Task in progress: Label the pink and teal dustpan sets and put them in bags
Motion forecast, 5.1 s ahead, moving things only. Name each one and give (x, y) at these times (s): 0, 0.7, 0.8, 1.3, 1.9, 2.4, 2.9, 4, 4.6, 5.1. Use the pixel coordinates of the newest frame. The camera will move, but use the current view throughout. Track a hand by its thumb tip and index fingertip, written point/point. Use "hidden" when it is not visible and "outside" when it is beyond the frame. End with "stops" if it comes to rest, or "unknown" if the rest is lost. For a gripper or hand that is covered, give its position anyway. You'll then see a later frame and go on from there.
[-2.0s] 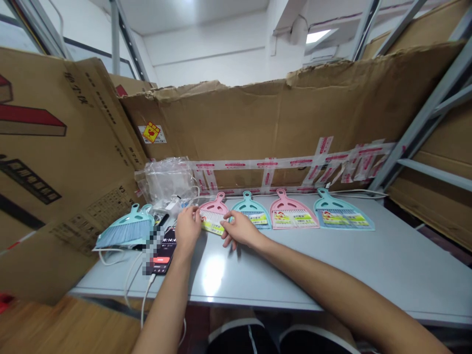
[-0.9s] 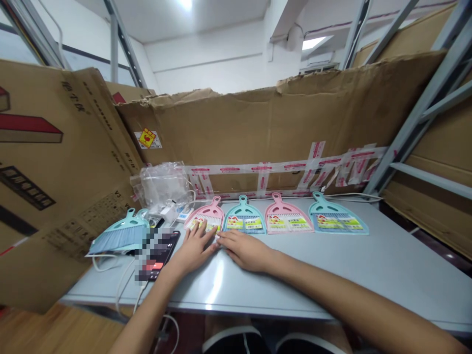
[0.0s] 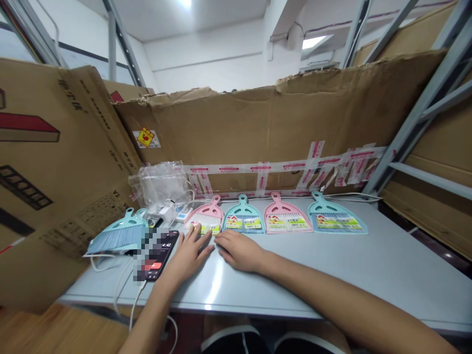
clear plastic bag: hidden hidden hidden hidden hidden hidden hidden hidden (245, 174) (273, 184)
left hand: (210, 246)/(211, 231) (208, 242)/(206, 223) (208, 241)/(206, 222) (206, 237)/(214, 234) (213, 230)/(217, 227) (236, 198)/(239, 196) (242, 209)/(241, 217) (185, 192)/(190, 187) (244, 213)/(249, 208) (251, 212)/(255, 211)
right hand: (219, 253)/(212, 245) (219, 253)/(214, 249) (219, 253)/(214, 249) (220, 254)/(216, 249) (220, 257)/(216, 251) (223, 255)/(219, 251) (226, 253)/(230, 254) (286, 201)/(287, 205) (287, 195)/(283, 197) (285, 199)/(282, 197)

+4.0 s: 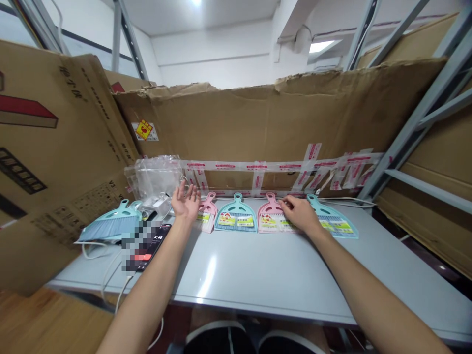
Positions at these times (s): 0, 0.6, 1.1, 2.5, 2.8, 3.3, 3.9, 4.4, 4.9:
pink dustpan and brush set: (274, 215) (274, 215) (274, 215) (285, 218) (288, 219) (283, 238) (271, 227) (261, 214) (251, 208)
clear plastic bag: hidden (239, 172) (267, 183) (236, 207) (238, 211) (241, 219) (234, 219) (235, 214) (235, 206)
left hand: (180, 186)/(186, 182) (235, 210)/(241, 206) (243, 210)/(247, 210) (227, 201)/(223, 193) (229, 202)/(225, 193) (239, 210)/(237, 199) (244, 213)/(241, 210) (235, 203)/(238, 201) unknown
right hand: (280, 202)/(281, 205) (280, 196)/(277, 197) (277, 199)/(276, 197) (295, 203)/(291, 204) (293, 199)/(289, 201) (280, 210)/(275, 213) (276, 201)/(277, 203) (273, 208)/(276, 206) (267, 205)/(268, 205)

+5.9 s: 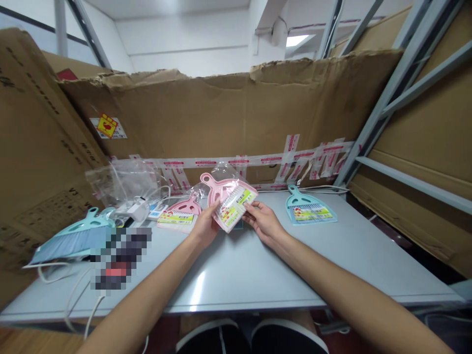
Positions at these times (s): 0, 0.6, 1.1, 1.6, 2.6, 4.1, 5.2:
pink dustpan and brush set: (230, 201) (226, 203) (228, 201) (225, 203) (224, 202) (244, 219) (261, 210)
clear plastic bag: (224, 191) (223, 195) (229, 199) (228, 200) (232, 204) (250, 226) (266, 217)
left hand: (222, 200)/(226, 196) (207, 193)/(213, 191) (225, 203)/(223, 199) (216, 197)/(217, 194) (214, 198)/(220, 192) (228, 204)/(239, 205) (208, 194)/(211, 196)
right hand: (243, 204)/(250, 206) (241, 205)/(249, 207) (240, 205)/(248, 206) (240, 206)/(248, 207) (239, 206)/(237, 210) (259, 199)/(254, 194) (282, 190)/(281, 191)

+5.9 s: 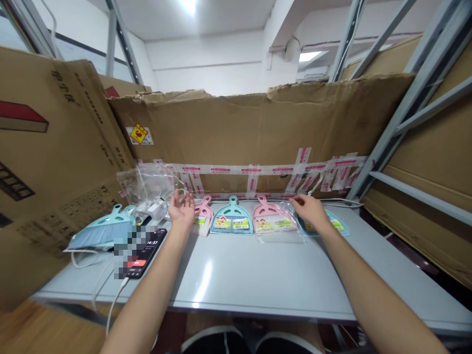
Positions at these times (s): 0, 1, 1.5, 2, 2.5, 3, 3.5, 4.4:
teal dustpan and brush set: (324, 219) (324, 219) (324, 219) (324, 219) (324, 219) (324, 219) (315, 217) (307, 219)
clear plastic bag: (159, 187) (194, 165) (248, 189) (249, 200) (250, 207) (237, 214) (237, 255) (242, 265)
left hand: (176, 195)/(178, 191) (200, 190)/(198, 189) (230, 205)/(225, 199) (233, 207)/(223, 189) (230, 205)/(228, 201) (231, 207)/(228, 202) (238, 228)/(237, 217) (242, 235)/(244, 230)
right hand: (291, 199)/(291, 201) (298, 197)/(298, 199) (318, 197)/(316, 197) (272, 204)/(272, 194) (273, 203)/(276, 207) (275, 205)/(265, 205) (320, 209)/(322, 209) (301, 204)/(300, 206)

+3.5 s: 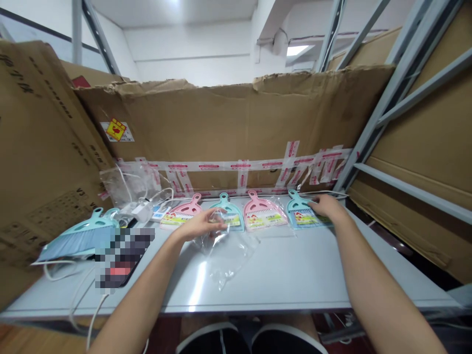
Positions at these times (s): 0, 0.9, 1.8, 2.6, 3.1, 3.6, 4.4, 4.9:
teal dustpan and brush set: (304, 210) (296, 214) (278, 267) (253, 220) (250, 239) (246, 213) (240, 205) (233, 209)
clear plastic bag: (227, 255) (233, 264) (233, 292) (231, 256) (228, 269) (222, 237) (215, 199) (226, 199)
left hand: (228, 226)/(227, 214) (233, 233)/(235, 228) (243, 253)/(244, 248) (230, 220)/(226, 215) (234, 225)/(239, 218) unknown
right hand: (309, 203)/(311, 202) (291, 198)/(290, 201) (254, 243)/(256, 241) (265, 201)/(263, 200) (254, 214)/(251, 211) (260, 201)/(261, 196) (257, 203)/(261, 198) (247, 206)/(251, 207)

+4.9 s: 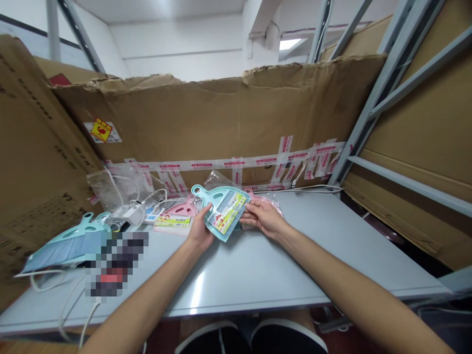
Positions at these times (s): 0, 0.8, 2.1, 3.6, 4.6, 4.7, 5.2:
pink dustpan and brush set: (263, 204) (263, 204) (263, 204) (263, 204) (272, 209) (277, 209) (277, 210)
teal dustpan and brush set: (223, 209) (222, 207) (220, 202) (305, 205) (319, 203) stops
clear plastic bag: (271, 206) (271, 206) (271, 206) (271, 206) (278, 214) (283, 214) (282, 215)
clear plastic bag: (220, 199) (223, 202) (223, 203) (309, 211) (328, 210) stops
left hand: (213, 202)/(217, 200) (207, 198)/(214, 196) (211, 199)/(215, 199) (226, 209)/(230, 209) (219, 205)/(220, 207) (215, 203)/(215, 206) (194, 209)/(196, 210)
right hand: (242, 204)/(246, 206) (239, 209)/(242, 211) (237, 207)/(238, 210) (312, 198)/(314, 201) (294, 206)/(286, 201) (299, 207)/(290, 201) (272, 197)/(272, 196)

